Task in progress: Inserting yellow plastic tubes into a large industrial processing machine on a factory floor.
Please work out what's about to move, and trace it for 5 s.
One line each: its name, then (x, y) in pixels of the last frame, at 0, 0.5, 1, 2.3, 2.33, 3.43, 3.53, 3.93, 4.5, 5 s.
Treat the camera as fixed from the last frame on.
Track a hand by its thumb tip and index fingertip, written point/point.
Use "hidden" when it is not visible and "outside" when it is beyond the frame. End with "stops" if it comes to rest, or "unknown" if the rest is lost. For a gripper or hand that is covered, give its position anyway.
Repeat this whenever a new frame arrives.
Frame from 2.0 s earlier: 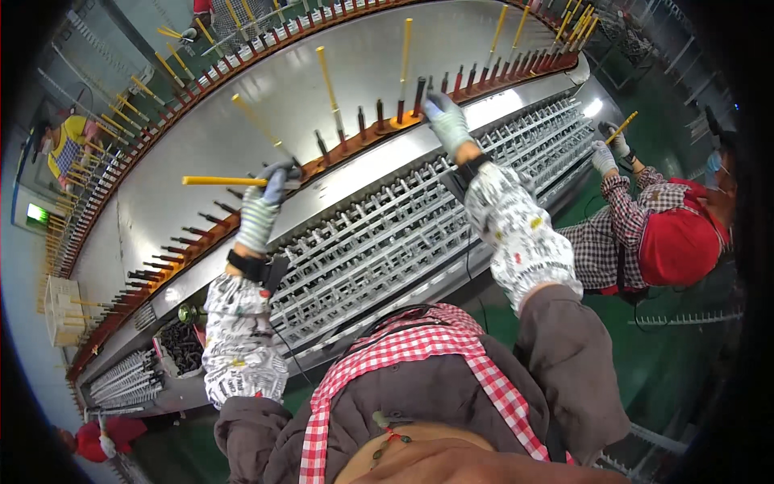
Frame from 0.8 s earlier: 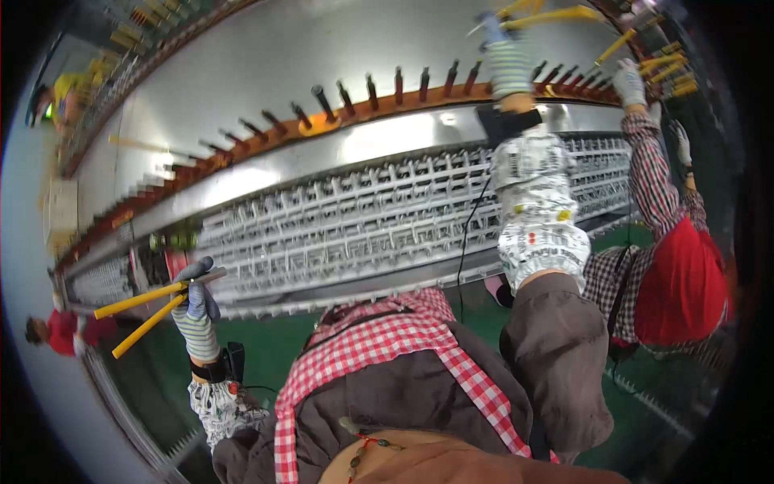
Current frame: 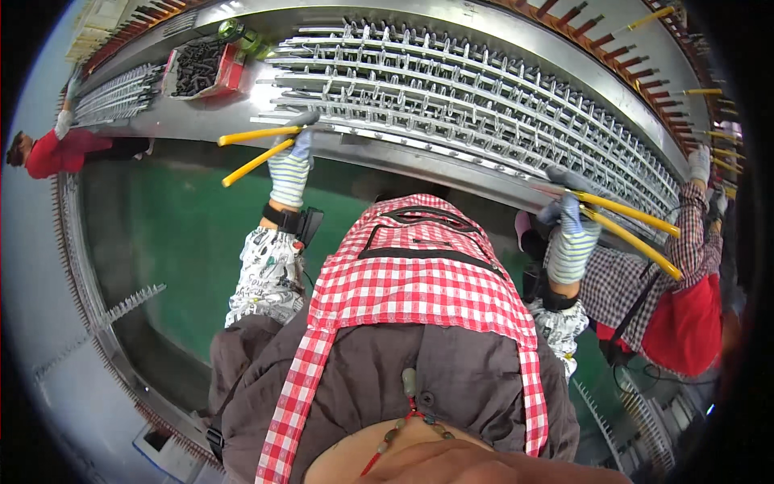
pair of yellow tubes: (259, 148) (283, 136) (313, 103) (340, 128) stops
pair of yellow tubes: (629, 227) (432, 161) (390, 141) (393, 131) (389, 126) (424, 142) stops
bunch of yellow tubes: hidden hidden hidden hidden hidden (691, 52) hidden hidden (716, 115) (699, 105)
left hand: (309, 128)/(312, 117) (288, 148)/(292, 138) (322, 135)/(327, 132) (334, 142)/(325, 121) (331, 144)/(322, 124) outside outside outside outside outside
right hand: (569, 192)/(566, 176) (364, 162)/(364, 150) (337, 156)/(339, 146) (373, 139)/(390, 142) (365, 147)/(382, 147) (676, 71)/(670, 61) (668, 49)/(662, 44) (694, 55)/(693, 54) (706, 107)/(706, 112) (692, 101)/(693, 104)

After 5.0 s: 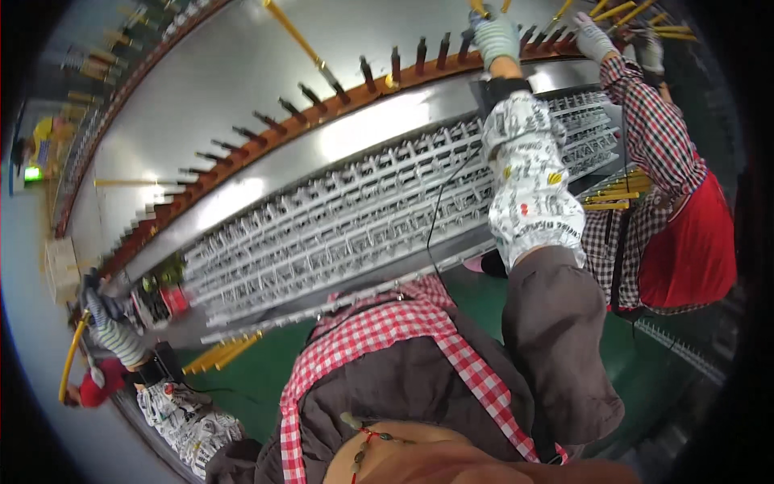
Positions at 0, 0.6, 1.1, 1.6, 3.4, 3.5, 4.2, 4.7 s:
pair of yellow tubes: (73, 357) (181, 406) (200, 358) (204, 322) hidden hidden hidden hidden
bunch of yellow tubes: (481, 7) (160, 428) (196, 390) (209, 399) (186, 410) stops
bunch of yellow tubes: hidden hidden hidden hidden (94, 383) (94, 383) (65, 299) (159, 468)
left hand: (88, 293)/(86, 275) (206, 381)/(206, 372) (217, 350)/(220, 343) (223, 327)/(230, 325) (136, 390)/(139, 377) (121, 375)/(122, 359) (93, 279)/(99, 267) (189, 458)/(195, 448)
right hand: (475, 13)/(486, 11) (172, 375)/(168, 356) (223, 356)/(222, 347) (226, 343)/(226, 334) (244, 294)/(245, 276) (245, 275)/(247, 255) (204, 165)/(243, 151) unknown

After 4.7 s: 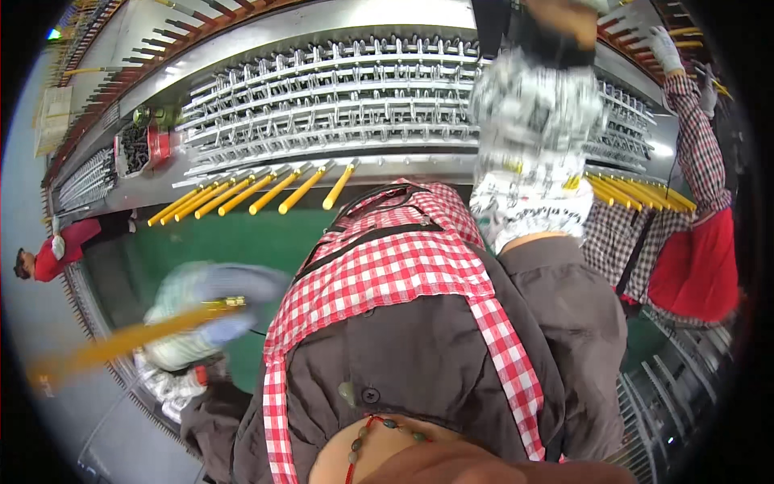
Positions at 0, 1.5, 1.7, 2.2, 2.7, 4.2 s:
bunch of yellow tubes: (133, 339) (370, 108) (356, 110) (378, 163) stops
pair of yellow tubes: hidden (456, 132) (441, 131) (458, 171) stops
yellow tube: hidden hidden hidden outside outside (233, 292)
left hand: (260, 313)/(271, 286) (389, 132)/(385, 127) (380, 132)/(382, 128) outside outside (277, 274)/(277, 259)

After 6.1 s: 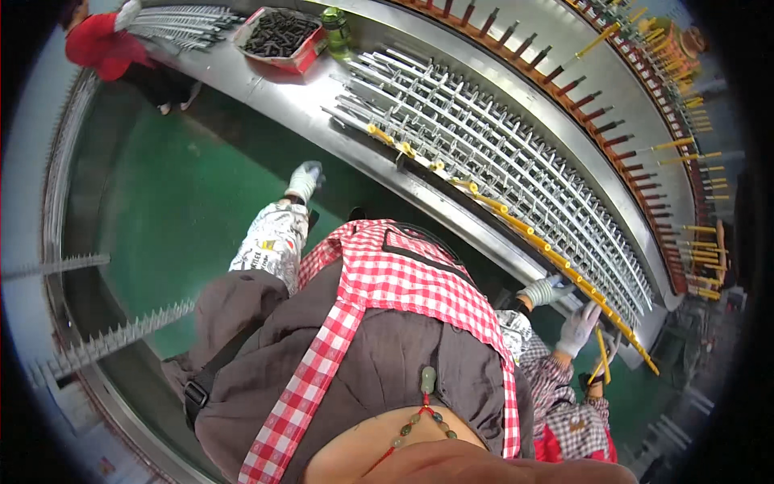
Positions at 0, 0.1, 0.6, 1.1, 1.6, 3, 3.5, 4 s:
left hand: (318, 167)/(322, 166) (318, 135)/(323, 129) (332, 91)/(352, 77) (314, 75)/(316, 70) (301, 127)/(305, 118) (332, 130)/(341, 123) (446, 20)/(444, 5) outside
right hand: (578, 314)/(586, 308) (572, 301)/(575, 296) (471, 267)/(475, 260) (445, 211)/(443, 205) (491, 169)/(481, 162) (499, 194)/(491, 193) (538, 199)/(519, 194) (580, 72)/(577, 68)

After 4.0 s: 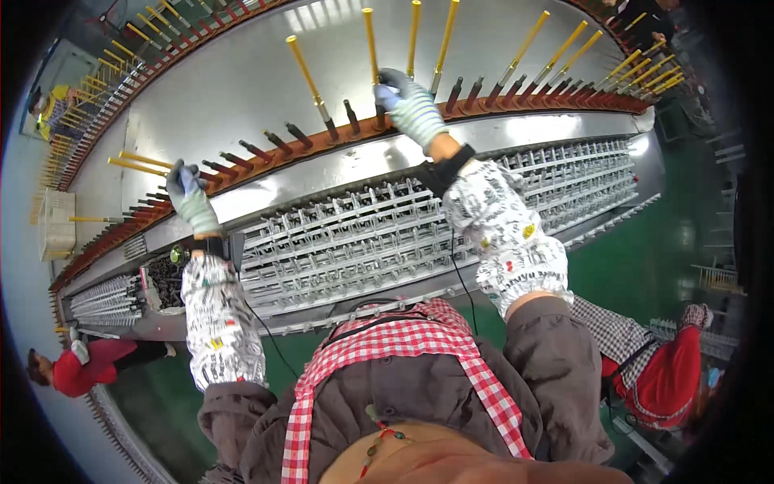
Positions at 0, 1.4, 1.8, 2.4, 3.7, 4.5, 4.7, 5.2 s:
pair of yellow tubes: (143, 163) hidden hidden (221, 368) (230, 403) (222, 411) stops
pair of yellow tubes: (371, 46) (473, 462) outside (255, 447) (274, 444) (247, 421) stops
bunch of yellow tubes: hidden hidden hidden hidden hidden (126, 378) (126, 378) (124, 203)
left hand: (187, 165)/(185, 161) (307, 133)/(308, 126) (138, 286)/(139, 265) (263, 327)/(263, 317) (295, 345)/(302, 335) (289, 347)/(289, 333) (187, 344)/(194, 327) (157, 176)/(164, 173)
right hand: (380, 90)/(381, 82) (484, 328)/(471, 270) (382, 381)/(381, 367) (332, 341)/(330, 330) (345, 318)/(343, 302) (334, 324)/(334, 303) (386, 330)/(385, 311) (407, 306)/(400, 289)

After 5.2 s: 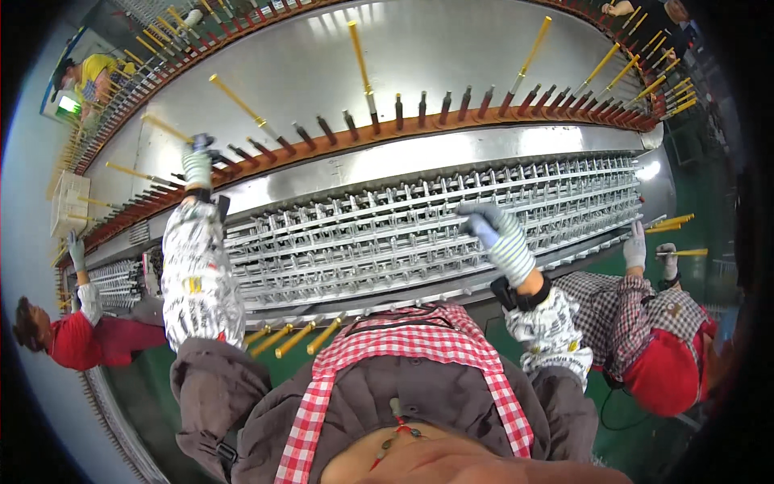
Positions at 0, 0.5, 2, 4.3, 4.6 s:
bunch of yellow tubes: (167, 129) (175, 129) (314, 360) (358, 279) (335, 260)
bunch of yellow tubes: (237, 99) (276, 66) hidden (435, 267) (405, 251)
left hand: (193, 135)/(198, 137) (211, 145)/(215, 140) (364, 329)/(366, 315) (382, 256)/(379, 253) (355, 249)/(359, 253)
right hand: (471, 214)/(460, 205) (291, 110)/(300, 108) (572, 88)/(546, 61) (414, 251)/(419, 242) (391, 252)/(397, 245)

